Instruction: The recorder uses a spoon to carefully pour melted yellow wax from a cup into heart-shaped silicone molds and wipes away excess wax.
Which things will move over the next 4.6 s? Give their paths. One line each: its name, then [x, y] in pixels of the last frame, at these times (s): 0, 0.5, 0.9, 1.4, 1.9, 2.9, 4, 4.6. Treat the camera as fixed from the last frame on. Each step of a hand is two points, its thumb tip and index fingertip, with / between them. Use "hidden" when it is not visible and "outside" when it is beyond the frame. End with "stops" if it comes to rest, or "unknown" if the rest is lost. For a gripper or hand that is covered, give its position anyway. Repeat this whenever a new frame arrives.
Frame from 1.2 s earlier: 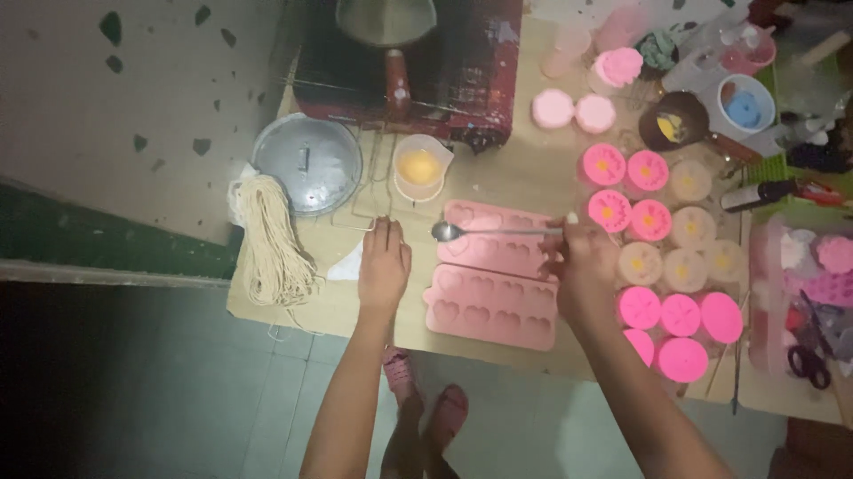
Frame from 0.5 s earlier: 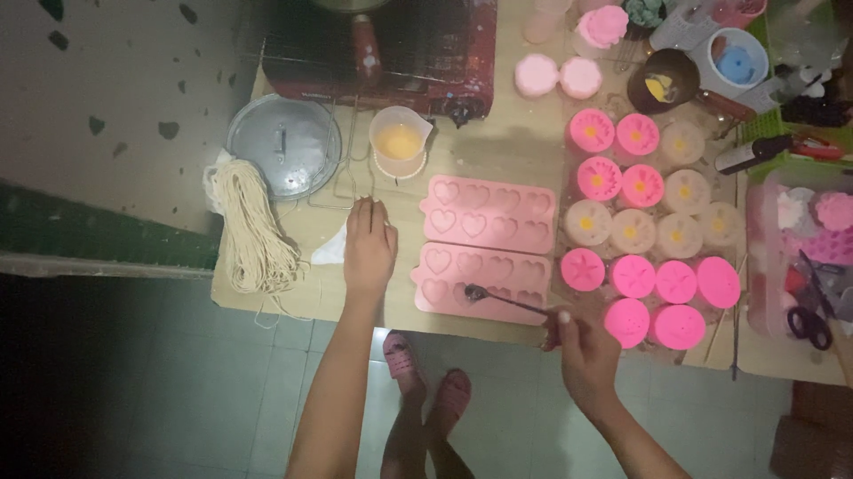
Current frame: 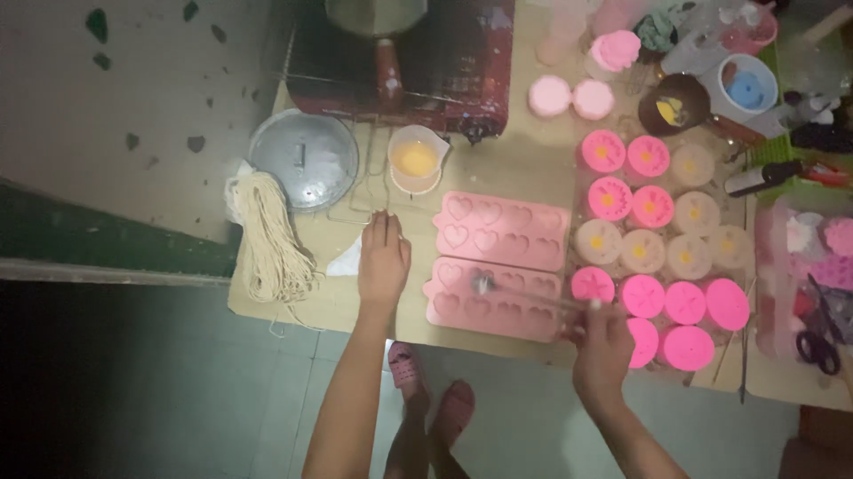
long metal spoon: [530, 295] [439, 152] [456, 155] [517, 194] [562, 314] [546, 354] hidden hidden
right hand: [595, 304]/[587, 310] [451, 159]/[445, 148] [515, 135]/[501, 144] [585, 187]/[570, 191] [625, 314]/[609, 322] [567, 401]/[570, 391] [436, 193]/[432, 178] [404, 174]/[396, 154]

